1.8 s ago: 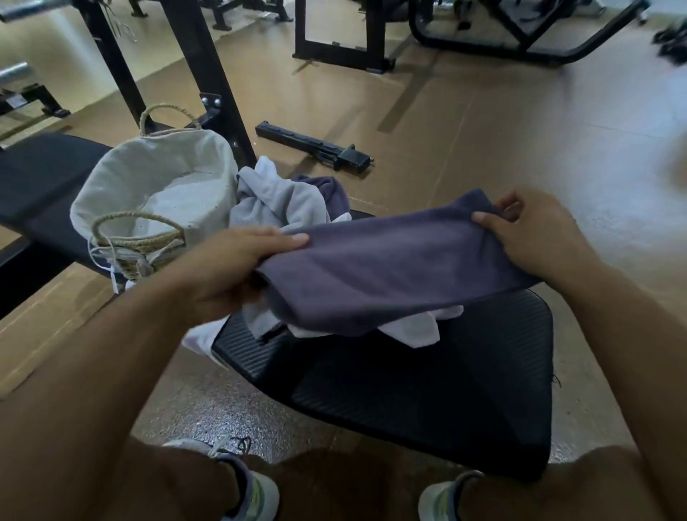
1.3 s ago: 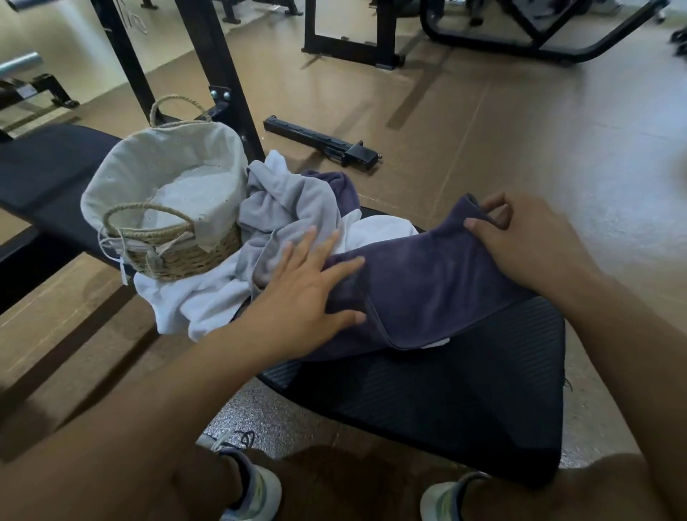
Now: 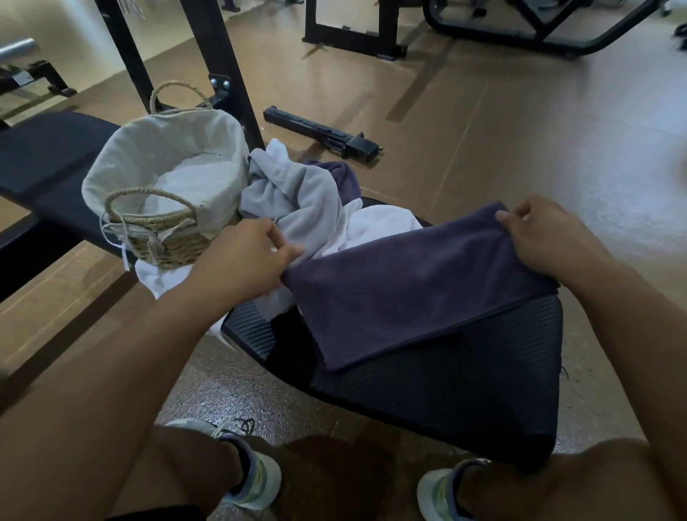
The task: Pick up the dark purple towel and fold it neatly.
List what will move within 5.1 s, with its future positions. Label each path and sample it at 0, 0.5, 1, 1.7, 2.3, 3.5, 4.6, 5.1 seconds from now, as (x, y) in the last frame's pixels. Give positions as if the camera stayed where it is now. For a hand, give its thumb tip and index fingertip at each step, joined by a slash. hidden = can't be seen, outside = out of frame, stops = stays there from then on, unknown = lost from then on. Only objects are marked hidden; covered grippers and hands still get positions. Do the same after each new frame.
dark purple towel: (413, 288) (388, 297) (354, 277) (358, 314) (359, 290) (372, 249) (378, 262) (379, 257)
left hand: (302, 247)/(284, 258) (344, 299)/(351, 271) (319, 254)/(310, 257) (352, 277)/(331, 229) (365, 251)/(345, 247) (332, 258)/(325, 220) (358, 269)/(336, 240) (353, 274)/(336, 260)
right hand: (498, 209)/(508, 223) (404, 211)/(426, 227) (316, 290)/(309, 277) (361, 259)/(382, 255) (396, 301)/(401, 273) (410, 223)/(394, 203) (405, 262)/(409, 257) (403, 263)/(406, 241)

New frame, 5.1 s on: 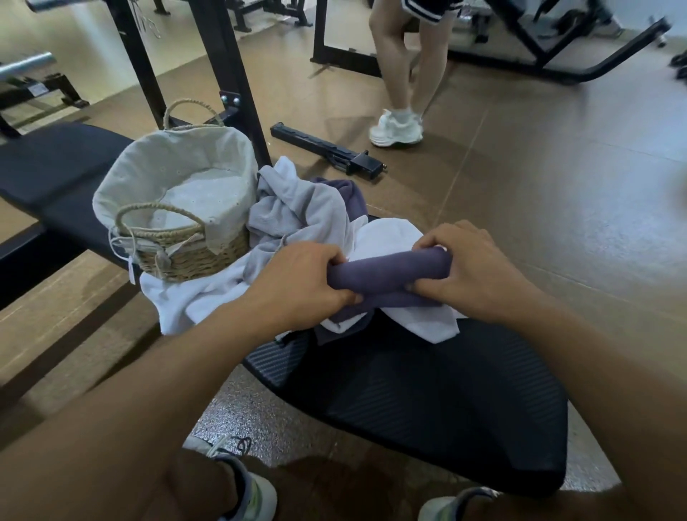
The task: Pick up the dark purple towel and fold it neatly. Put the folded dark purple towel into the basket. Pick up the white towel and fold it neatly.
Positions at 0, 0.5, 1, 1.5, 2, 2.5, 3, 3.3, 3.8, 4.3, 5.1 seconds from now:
dark purple towel: (386, 277) (296, 222) (210, 160) (171, 177) (172, 200) (166, 204) (160, 214) (157, 219) (176, 230) (169, 215) (169, 215)
white towel: (395, 238) (395, 238) (395, 238) (395, 238) (395, 238) (395, 238) (395, 238) (395, 238) (395, 238) (395, 238) (386, 264)
wicker basket with cloth liner: (177, 202) (177, 202) (177, 202) (164, 203) (170, 193) (181, 194) (186, 195) (188, 198) (195, 199) (172, 200) (172, 200)
left hand: (360, 293)/(343, 279) (251, 231)/(231, 207) (130, 170)/(100, 183) (107, 202)/(56, 158) (129, 207)/(126, 196) (131, 205)/(101, 158) (111, 190)/(86, 155) (69, 198)/(48, 176) (99, 194)/(79, 171) (223, 165)/(217, 136) (364, 276)/(353, 224)
right hand: (410, 283)/(414, 262) (322, 228)/(326, 197) (222, 142)/(224, 115) (182, 162)/(178, 149) (168, 222)/(159, 196) (171, 219)/(164, 213) (164, 210)/(179, 201) (142, 220)/(136, 212) (161, 234)/(146, 233) (306, 201)/(288, 181) (418, 198)/(412, 218)

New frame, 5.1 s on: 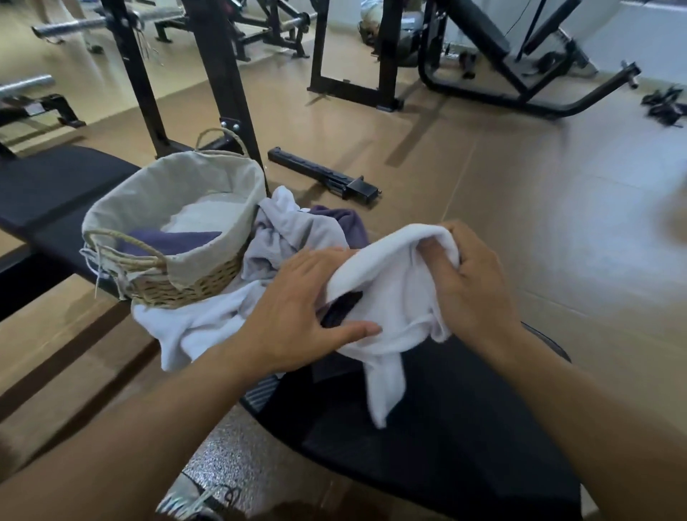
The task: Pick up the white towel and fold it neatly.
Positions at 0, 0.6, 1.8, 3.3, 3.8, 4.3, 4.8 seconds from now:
white towel: (395, 301) (379, 355) (410, 336) (390, 333) (394, 338) (398, 338) (401, 325)
left hand: (374, 314)/(362, 259) (328, 255)/(330, 267) (380, 301)/(383, 317) (364, 281)/(392, 288) (377, 297)/(397, 289) (376, 299)/(391, 283) (357, 310)/(351, 321)
right hand: (428, 235)/(422, 255) (386, 320)/(392, 296) (413, 293)/(396, 287) (377, 289)/(382, 294) (379, 290)/(379, 296) (378, 296)/(372, 292) (437, 264)/(427, 257)

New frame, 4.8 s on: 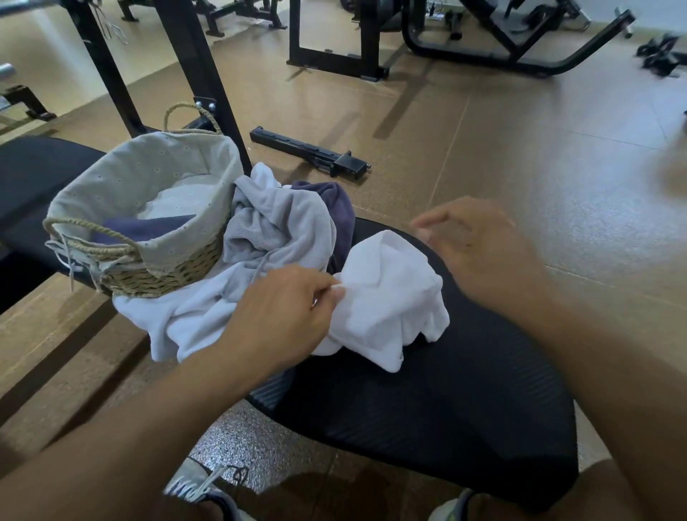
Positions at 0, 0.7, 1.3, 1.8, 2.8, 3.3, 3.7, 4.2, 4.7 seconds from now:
white towel: (386, 295) (375, 296) (339, 283) (347, 288) (393, 314) (386, 322) (393, 312) (401, 425) (399, 368)
left hand: (340, 283)/(336, 296) (323, 260)/(333, 270) (243, 217)/(259, 225) (235, 213)/(258, 222) (261, 236)/(282, 250) (247, 238)/(267, 241) (269, 232)/(290, 246) (314, 306)/(310, 338) (288, 240)/(291, 258)
right hand: (422, 229)/(411, 223) (431, 267)/(419, 267) (425, 260)/(438, 270) (448, 262)/(448, 258) (493, 229)/(475, 268) (484, 277)/(458, 272) (499, 212)/(490, 245) (501, 266)/(524, 301) (484, 236)/(486, 252)

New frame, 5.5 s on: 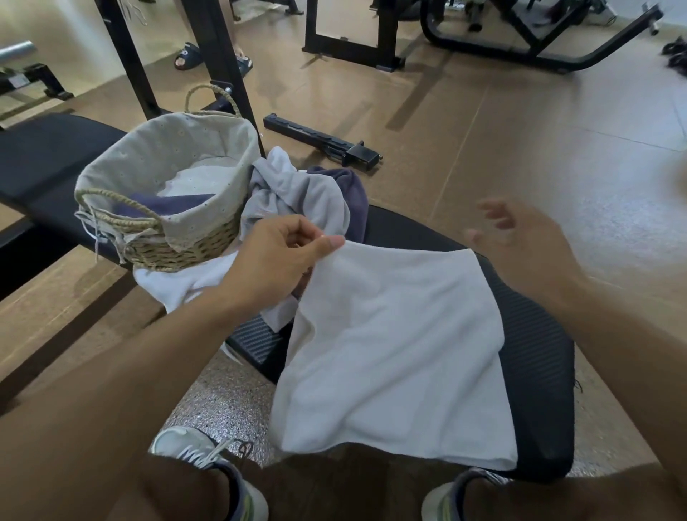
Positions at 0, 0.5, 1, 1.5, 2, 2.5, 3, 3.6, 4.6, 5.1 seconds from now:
white towel: (397, 349) (405, 365) (404, 362) (402, 350) (396, 347) (396, 347) (403, 380) (402, 382) (405, 368) (388, 389)
left hand: (342, 236)/(324, 249) (383, 313)/(358, 291) (389, 311)/(350, 295) (357, 252)/(346, 256) (323, 236)/(310, 251) (344, 231)/(338, 260) (377, 278)/(386, 282) (367, 276)/(391, 284) (403, 308)/(374, 301) (401, 311)/(371, 307)
right hand: (466, 231)/(474, 208) (387, 260)/(397, 259) (393, 254)/(398, 252) (449, 264)/(453, 249) (449, 259)/(466, 259) (436, 226)/(452, 246) (391, 274)/(395, 277) (388, 287)/(400, 283) (427, 267)/(421, 261) (387, 295)/(391, 278)

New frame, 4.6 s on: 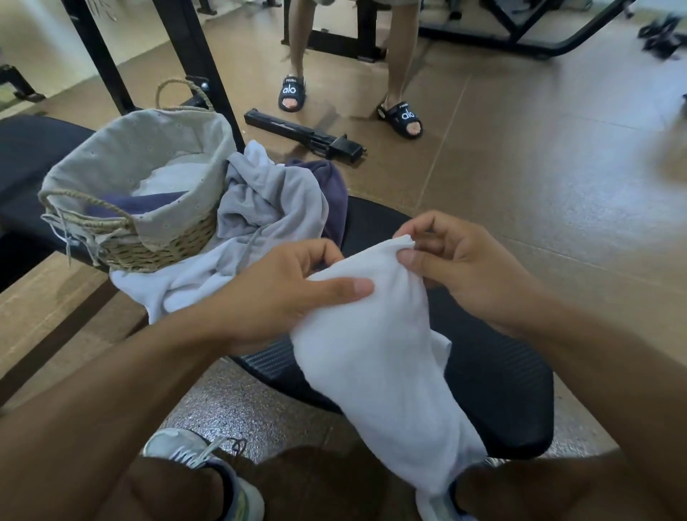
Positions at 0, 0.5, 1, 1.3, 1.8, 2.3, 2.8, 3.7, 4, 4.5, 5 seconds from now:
white towel: (381, 354) (365, 376) (345, 316) (383, 308) (409, 339) (410, 330) (406, 332) (399, 330) stops
left hand: (374, 295)/(348, 290) (375, 298)/(348, 297) (293, 206)/(281, 214) (284, 226)/(271, 231) (346, 280)/(325, 263) (390, 291)/(376, 292) (388, 297)/(382, 270) (349, 292)/(346, 287) (341, 289)/(343, 288) (335, 291)/(331, 295) (322, 298)/(323, 303)
right hand: (400, 254)/(396, 248) (361, 283)/(365, 266) (377, 328)/(366, 311) (455, 297)/(448, 289) (463, 294)/(462, 279) (448, 260)/(454, 253) (454, 250)/(468, 247) (453, 242)/(455, 248) (446, 251)/(453, 254) (460, 264)/(460, 262) (462, 270)/(469, 277)

